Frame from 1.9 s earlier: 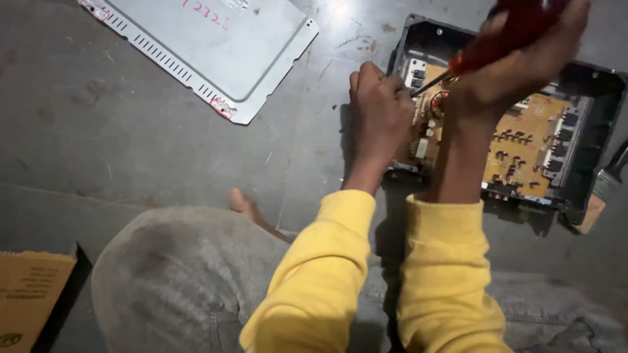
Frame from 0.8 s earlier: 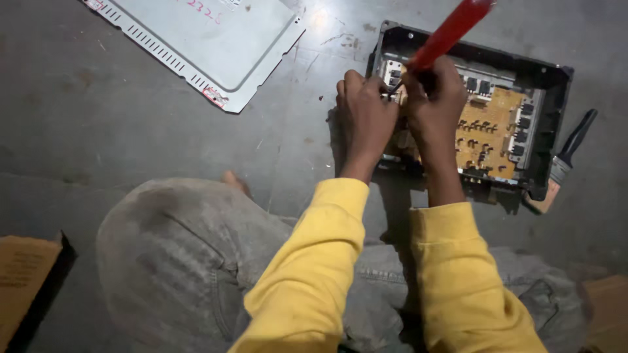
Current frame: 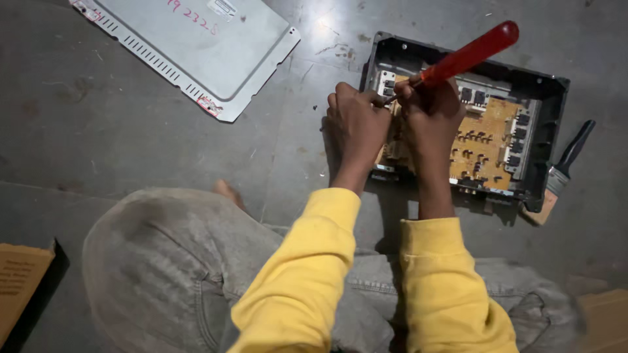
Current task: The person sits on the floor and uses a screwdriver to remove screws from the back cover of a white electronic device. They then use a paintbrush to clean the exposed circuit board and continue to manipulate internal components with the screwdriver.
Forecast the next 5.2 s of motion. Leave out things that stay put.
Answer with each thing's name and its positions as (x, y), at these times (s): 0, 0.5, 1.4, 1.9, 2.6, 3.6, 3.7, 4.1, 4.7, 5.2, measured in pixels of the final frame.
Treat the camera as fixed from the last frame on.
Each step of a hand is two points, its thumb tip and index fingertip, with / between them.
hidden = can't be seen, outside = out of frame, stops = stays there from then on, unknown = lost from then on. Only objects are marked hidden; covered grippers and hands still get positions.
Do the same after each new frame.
red-handled screwdriver: (451, 65) (456, 62) (458, 69) (470, 68) (489, 49) (429, 31) (426, 28) (413, 9) (415, 22) (399, 40)
black device chassis with circuit board: (463, 122) (463, 122) (463, 122) (463, 122) (463, 122) (463, 122) (463, 122) (463, 122) (463, 122) (469, 150)
left hand: (378, 110)/(378, 100) (379, 112)/(375, 104) (376, 111)/(376, 103) (387, 115)/(376, 106) (375, 90)/(368, 91) (375, 83)/(377, 53) (375, 76)/(380, 53) (377, 68)/(381, 54) (375, 70)/(380, 57) (394, 91)/(391, 68)
right hand: (406, 88)/(417, 80) (407, 86)/(421, 76) (408, 88)/(419, 81) (418, 84)/(428, 80) (423, 59)/(430, 55) (394, 52)/(407, 39) (392, 50)/(406, 36) outside outside/(427, 2) (394, 11)/(394, 43)

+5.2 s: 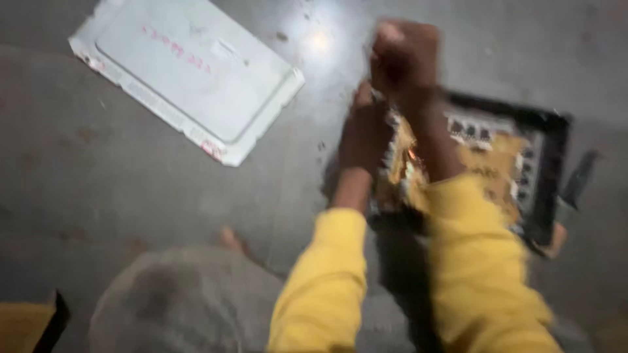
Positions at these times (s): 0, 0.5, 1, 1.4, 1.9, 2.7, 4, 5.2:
red-handled screwdriver: (394, 67) (436, 116) (427, 129) (434, 122) (425, 131) (420, 124) (421, 93) (434, 113)
black device chassis with circuit board: (469, 165) (460, 171) (465, 179) (467, 178) (453, 183) (451, 179) (460, 174) (462, 170)
left hand: (390, 109)/(385, 86) (380, 148)/(371, 107) (393, 142)/(373, 110) (390, 142)/(373, 109) (382, 149)/(372, 112) (382, 147)/(368, 110) (379, 136)/(379, 114) (388, 135)/(388, 123)
right hand: (388, 40)/(388, 69) (448, 76)/(461, 89) (410, 128)/(429, 119) (404, 129)/(420, 118) (318, 126)/(334, 116) (318, 118)/(334, 118) (449, 48)/(407, 87) (422, 102)/(435, 91)

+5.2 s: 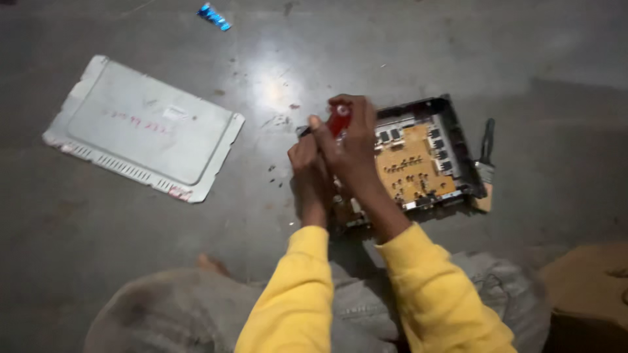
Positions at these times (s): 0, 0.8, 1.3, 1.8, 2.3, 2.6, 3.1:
red-handled screwdriver: (339, 123) (326, 123) (326, 122) (450, 112) (460, 108) (438, 106) (429, 105)
left hand: (325, 149)/(323, 140) (309, 162)/(308, 143) (306, 153)/(307, 143) (294, 147)/(292, 143) (307, 152)/(299, 133) (374, 159)/(383, 123) (374, 154)/(379, 120)
right hand: (326, 117)/(334, 107) (312, 136)/(328, 123) (310, 140)/(317, 127) (404, 128)/(408, 123) (422, 126)/(426, 121) (407, 130)/(407, 118) (399, 126)/(401, 114)

